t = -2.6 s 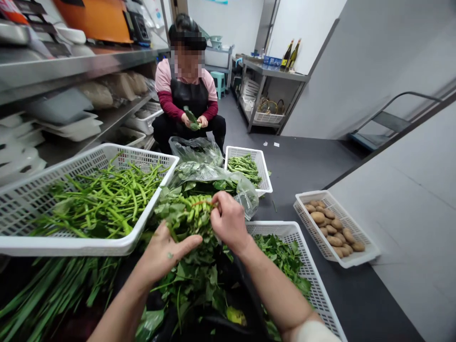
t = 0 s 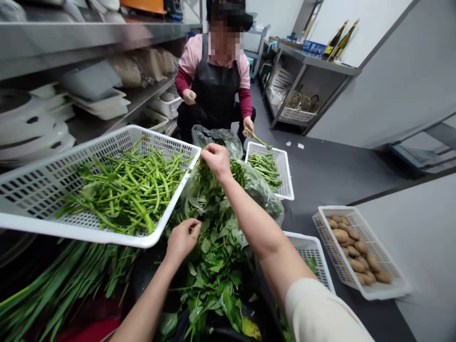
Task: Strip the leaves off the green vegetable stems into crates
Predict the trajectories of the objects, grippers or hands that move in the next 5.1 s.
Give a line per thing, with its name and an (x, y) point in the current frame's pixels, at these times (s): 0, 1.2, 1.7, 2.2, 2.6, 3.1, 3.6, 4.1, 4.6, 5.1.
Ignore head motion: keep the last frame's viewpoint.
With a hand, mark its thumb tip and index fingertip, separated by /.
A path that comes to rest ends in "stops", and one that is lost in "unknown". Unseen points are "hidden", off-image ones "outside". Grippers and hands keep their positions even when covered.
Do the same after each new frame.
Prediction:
handful of leafy stems: hidden hidden (225, 211) (177, 177) hidden hidden hidden hidden hidden hidden
green vegetable stem: hidden hidden hidden hidden hidden (227, 230) (207, 239) (194, 232) (209, 248) (217, 239)
left hand: (200, 226)/(203, 229) (199, 249)/(201, 236) (241, 231)/(238, 228) (212, 199)/(204, 192) (241, 240)/(249, 238) (224, 180)/(223, 180) (165, 178)/(164, 182) (167, 182)/(165, 187) (182, 211)/(179, 214) (195, 220)/(191, 225)

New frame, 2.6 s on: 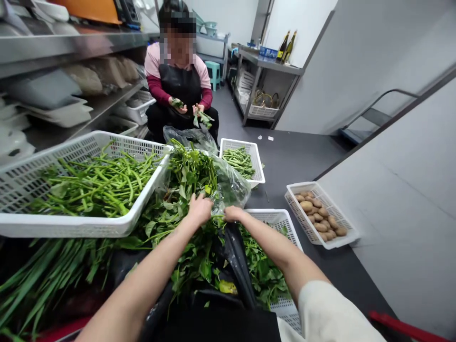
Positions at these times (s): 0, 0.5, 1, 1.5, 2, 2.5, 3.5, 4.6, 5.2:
green vegetable stem: hidden (178, 186) (161, 191) (149, 186) (167, 203) (175, 197) (178, 260) hidden hidden
left hand: (208, 210)/(216, 209) (168, 147)/(168, 148) (120, 149)/(118, 150) (120, 149)/(118, 151) (137, 171)/(135, 173) (156, 187)/(152, 191) (190, 219)/(186, 223) unknown
right hand: (223, 217)/(225, 214) (236, 164)/(232, 169) (219, 195)/(218, 190) (189, 228)/(195, 224) (227, 184)/(229, 191) (241, 195)/(237, 204) (201, 218)/(202, 223) (189, 229)/(190, 216) (204, 211)/(204, 214)

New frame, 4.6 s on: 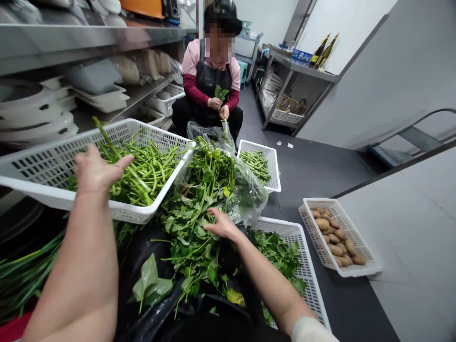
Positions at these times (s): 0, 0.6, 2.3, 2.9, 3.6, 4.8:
green vegetable stem: hidden (202, 210) (237, 206) (227, 221) hidden hidden
right hand: (206, 229)/(207, 216) (224, 214)/(222, 216) unknown

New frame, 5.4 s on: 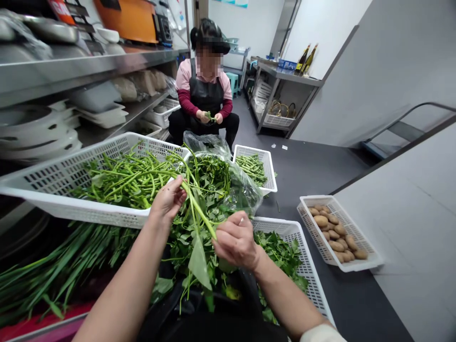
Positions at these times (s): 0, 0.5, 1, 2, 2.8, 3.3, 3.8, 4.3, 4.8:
green vegetable stem: (192, 199) (198, 199) (185, 202) (204, 210) (204, 229) hidden hidden hidden hidden
left hand: (182, 177)/(184, 179) (187, 176)/(186, 180) (187, 192)/(188, 193) (211, 215)/(204, 216) (206, 238)/(214, 231) unknown
right hand: (211, 237)/(217, 245) (240, 219)/(236, 225) unknown

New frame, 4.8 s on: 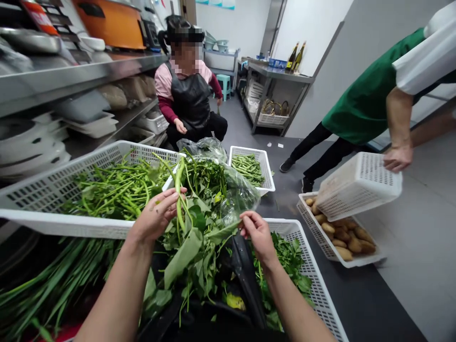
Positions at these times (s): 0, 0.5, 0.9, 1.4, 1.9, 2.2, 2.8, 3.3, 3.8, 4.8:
green vegetable stem: (180, 199) (190, 210) (194, 207) (196, 204) (210, 228) (211, 206) (213, 225) (174, 213) (171, 219) (175, 223)
left hand: (183, 195)/(185, 191) (196, 199)/(189, 202) (195, 193)/(187, 197) (208, 209)/(202, 209) (216, 220)/(211, 221) (217, 230)/(219, 225) (212, 248)/(212, 244) (170, 248)/(176, 237) (161, 255)/(169, 240) (161, 262)/(169, 249)
right hand: (242, 216)/(239, 217) (226, 226)/(219, 228) (214, 242)/(209, 252) (229, 226)/(232, 229) (230, 262)/(232, 272) (261, 253)/(261, 247) (231, 207)/(231, 213) (210, 186)/(212, 193) (192, 213)/(196, 222) (196, 208)/(195, 208)

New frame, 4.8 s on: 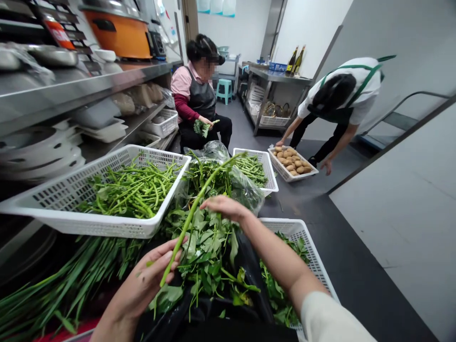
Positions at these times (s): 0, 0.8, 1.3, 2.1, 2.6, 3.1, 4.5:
green vegetable stem: (189, 219) (193, 231) (141, 173) hidden hidden hidden hidden
green vegetable stem: hidden hidden hidden (234, 230) (186, 220) (189, 218) (184, 220)
left hand: (178, 253)/(183, 243) (174, 267)/(179, 254) (139, 218)/(135, 209) (214, 237)/(221, 234) (162, 181)/(162, 185) (160, 187)/(160, 190) (181, 199)/(175, 208)
right hand: (206, 205)/(205, 206) (221, 175)/(223, 182) (228, 183)/(226, 187) (239, 212)/(236, 219) (219, 229)/(220, 234) (214, 241)/(209, 253) (265, 208)/(264, 218)

